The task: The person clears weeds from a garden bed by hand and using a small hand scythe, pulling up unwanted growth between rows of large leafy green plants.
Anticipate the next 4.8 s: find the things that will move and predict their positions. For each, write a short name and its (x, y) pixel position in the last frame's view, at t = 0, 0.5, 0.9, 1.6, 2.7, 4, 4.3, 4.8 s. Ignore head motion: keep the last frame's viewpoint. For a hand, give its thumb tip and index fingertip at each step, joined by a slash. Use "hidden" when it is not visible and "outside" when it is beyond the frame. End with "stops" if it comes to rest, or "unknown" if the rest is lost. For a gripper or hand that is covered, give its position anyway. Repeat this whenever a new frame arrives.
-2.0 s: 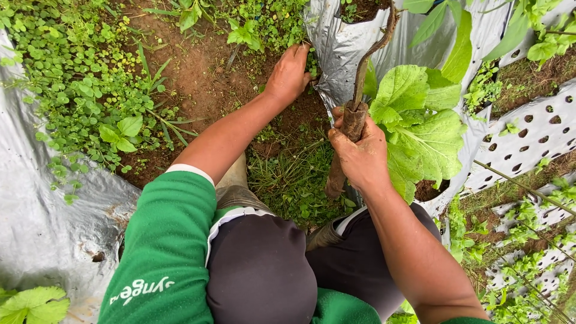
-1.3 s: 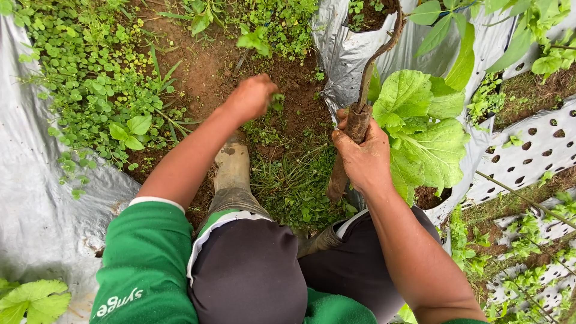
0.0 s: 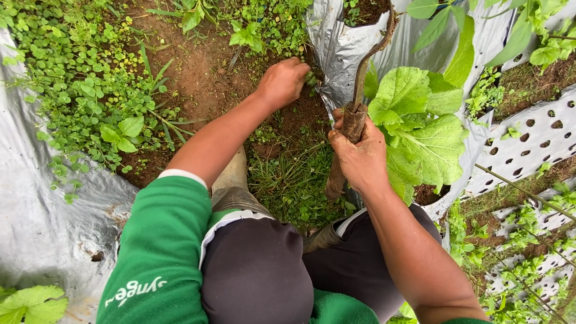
small broad-leaved weed: (246, 35) (246, 35) (248, 41) (246, 125) hidden hidden hidden hidden
tuft of fine-leaved weeds: hidden hidden hidden (293, 4) (293, 4) outside (300, 5) (281, 143)
left hand: (297, 76)/(302, 82) (290, 48)/(297, 34) (247, 64)/(257, 71) (260, 57)/(261, 50) (264, 115)/(264, 116) (298, 30)/outside (275, 25)/(287, 18) (266, 137)/(282, 128)

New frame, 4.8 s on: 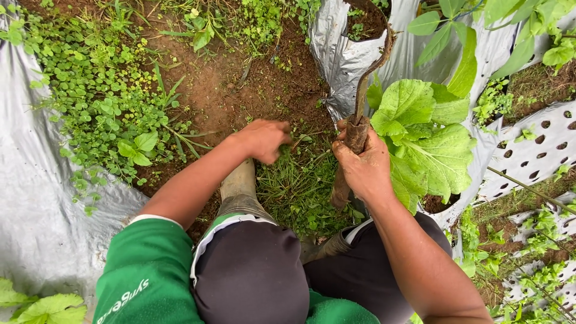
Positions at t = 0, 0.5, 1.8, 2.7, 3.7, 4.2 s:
hand scythe with wooden handle: (358, 114) (357, 117) (295, 118) (222, 135) (224, 132) (220, 136)
left hand: (274, 147)/(289, 139) (273, 65)/(290, 65) (263, 169)/(265, 148) (150, 137)/(159, 137) (157, 131)/(154, 121) (148, 143)/(148, 131)
right hand: (336, 145)/(341, 137) (337, 145)/(337, 130) (284, 151)/(284, 147) (225, 164)/(229, 156) (223, 157)/(229, 155) (223, 162)/(230, 157)

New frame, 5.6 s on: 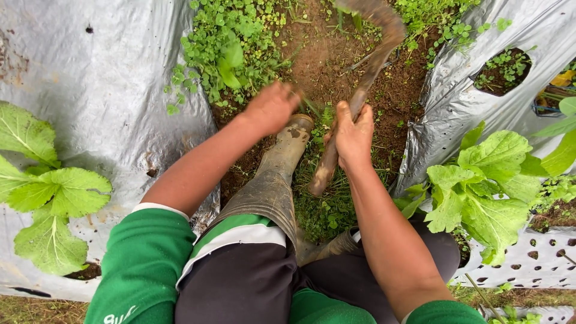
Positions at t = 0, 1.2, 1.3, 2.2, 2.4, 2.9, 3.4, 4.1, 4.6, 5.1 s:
hand scythe with wooden handle: (364, 88) (145, 96) (143, 93) (150, 89) stops
clump of clover-like weeds: (205, 50) (205, 50) (205, 50) (212, 38) (261, 78) (279, 86) stops
left hand: (273, 108)/(295, 100) (159, 101)/(160, 92) (160, 101)/(159, 92) (170, 99)/(163, 92) (172, 99)/(165, 93) (170, 97)/(164, 91) (173, 98)/(167, 93) (172, 96)/(165, 90) (171, 95)/(165, 89) (172, 96)/(163, 93)
right hand: (343, 105)/(344, 108) (230, 80)/(225, 77) (249, 79)/(245, 76) (242, 70)/(237, 58) (290, 87)/(290, 82) (232, 83)/(229, 74) (297, 109)/(289, 96) (289, 82)/(280, 82) (258, 81)/(257, 84) (235, 86)/(234, 70)

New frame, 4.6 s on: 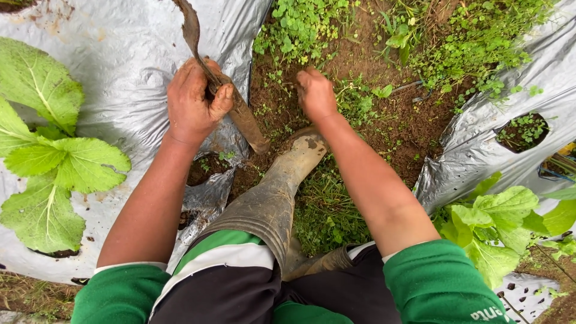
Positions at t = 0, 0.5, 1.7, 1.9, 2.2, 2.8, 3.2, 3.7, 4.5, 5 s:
hand scythe with wooden handle: (209, 74) (210, 76) (209, 76) (210, 75) (208, 75) (213, 73) (207, 69) (206, 68) (241, 48) (234, 47)
clump of clover-like weeds: (357, 103) (357, 103) (357, 103) (357, 103) (357, 103) (372, 165) hidden hidden hidden hidden
left hand: (229, 86)/(219, 76) (230, 86)/(217, 81) (231, 86)/(220, 76) (231, 85)/(221, 75) (230, 85)/(217, 78) (234, 84)/(219, 80) (234, 85)/(221, 77) (235, 87)/(221, 78) (259, 64)/(237, 65) (258, 64)/(235, 64)
right hand: (299, 87)/(297, 90) (278, 87)/(280, 71) (328, 100)/(321, 100) (342, 112)/(338, 105) (317, 109)/(306, 90) (347, 169)/(346, 155) (313, 95)/(312, 75) (304, 95)/(303, 86) (270, 54)/(275, 26) (344, 94)/(345, 83)

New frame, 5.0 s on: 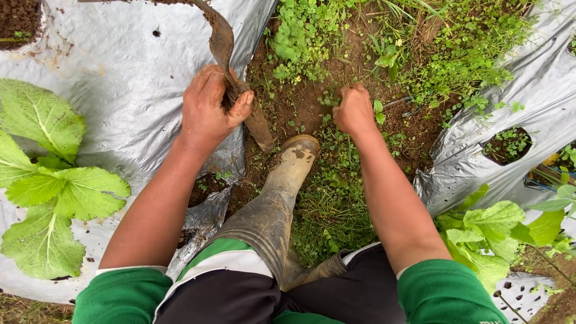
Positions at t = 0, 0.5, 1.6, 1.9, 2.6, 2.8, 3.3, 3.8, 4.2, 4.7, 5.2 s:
hand scythe with wooden handle: (229, 76) (230, 78) (229, 79) (227, 78) (228, 77) (226, 79) (226, 80) (225, 80) (225, 77) (222, 72) (213, 73)
right hand: (336, 110)/(337, 100) (274, 76)/(270, 82) (329, 96)/(326, 93) (304, 80)/(309, 54) (314, 129)/(319, 123) (297, 83)/(297, 66) (330, 111)/(328, 105) (315, 87)/(312, 89) (293, 117)/(302, 98) (333, 164)/(333, 147) (360, 167)/(358, 166)

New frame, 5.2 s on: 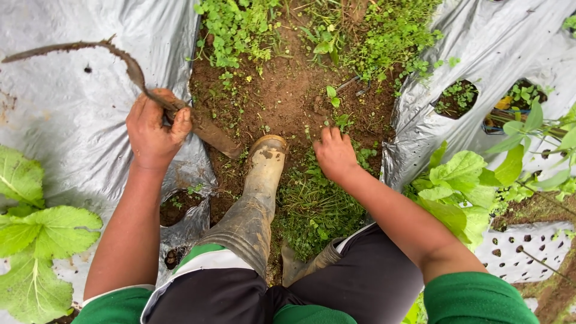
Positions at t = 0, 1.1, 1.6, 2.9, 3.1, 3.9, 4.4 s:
hand scythe with wooden handle: (147, 92) (128, 45) (135, 45) (168, 44) (166, 27) (159, 27) (160, 24)
pile of pulled weeds: (320, 205) (320, 204) (311, 250) (299, 182) stops
left hand: (186, 107)/(174, 99) (179, 65)/(170, 58) (183, 65)/(174, 56) (196, 59)/(174, 60) (192, 40)/(172, 49) (187, 39)/(168, 52) (187, 39)/(168, 55)
right hand: (325, 150)/(324, 150) (318, 178)/(329, 157) (325, 255)/(325, 244) (243, 30)/(237, 29) (292, 52)/(287, 56) (221, 20)/(226, 20) (311, 81)/(310, 82)

